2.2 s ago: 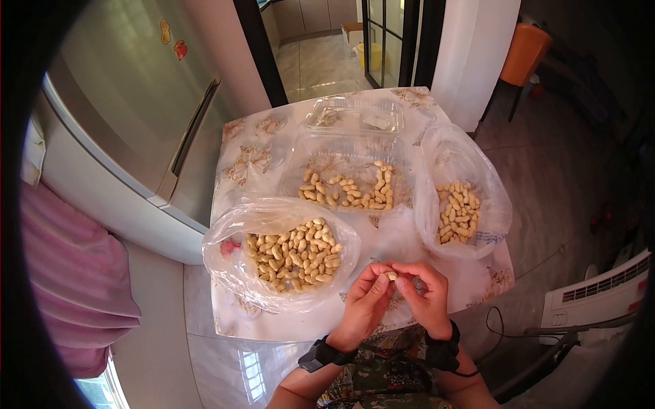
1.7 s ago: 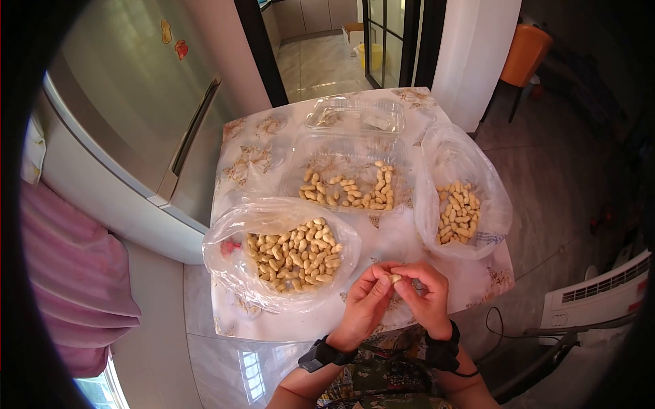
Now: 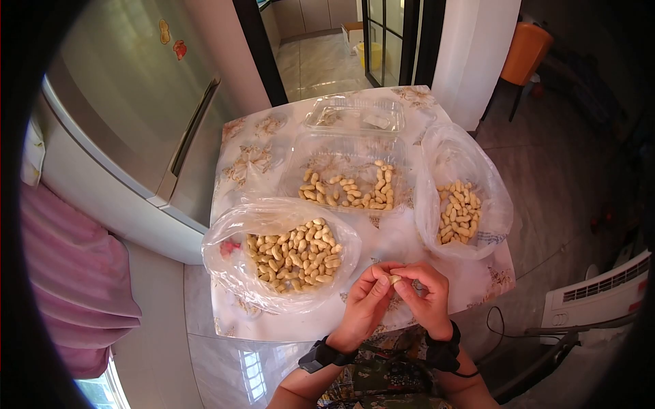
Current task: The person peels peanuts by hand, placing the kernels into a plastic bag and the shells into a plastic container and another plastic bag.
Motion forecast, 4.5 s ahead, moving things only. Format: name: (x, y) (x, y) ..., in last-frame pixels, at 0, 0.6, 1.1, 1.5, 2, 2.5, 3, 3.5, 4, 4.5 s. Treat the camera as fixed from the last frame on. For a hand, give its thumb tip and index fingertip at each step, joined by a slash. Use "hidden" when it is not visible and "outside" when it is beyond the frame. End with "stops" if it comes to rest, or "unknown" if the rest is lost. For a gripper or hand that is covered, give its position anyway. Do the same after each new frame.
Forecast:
peanut in shell: (395, 279) (396, 278) (397, 279) (397, 278) (397, 277) (397, 277) (397, 277) (396, 276) (398, 278) (368, 293)
right hand: (396, 283)/(396, 273) (396, 282)/(397, 272) (396, 282)/(396, 271) (396, 282)/(397, 269) (396, 283)/(396, 269) (396, 282)/(396, 269) (396, 282)/(396, 270) (396, 282)/(396, 268) (397, 281)/(401, 272) (376, 295)/(378, 285)

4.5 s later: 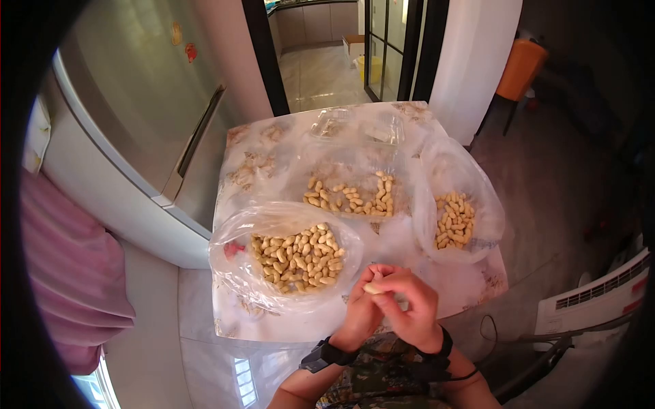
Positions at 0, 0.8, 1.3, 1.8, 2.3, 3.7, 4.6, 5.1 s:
left hand: (376, 276)/(391, 272) (374, 275)/(387, 263) (380, 275)/(388, 269) (379, 276)/(388, 272) (381, 279)/(388, 274) (359, 272)/(387, 263) (361, 259)/(386, 245) (357, 263)/(386, 246)
right hand: (380, 292)/(383, 282) (340, 280)/(336, 269) (388, 249)/(387, 230) (379, 202)/(377, 184) (337, 219)/(351, 211) (353, 259)/(360, 255) (408, 272)/(407, 267) (394, 290)/(399, 276)

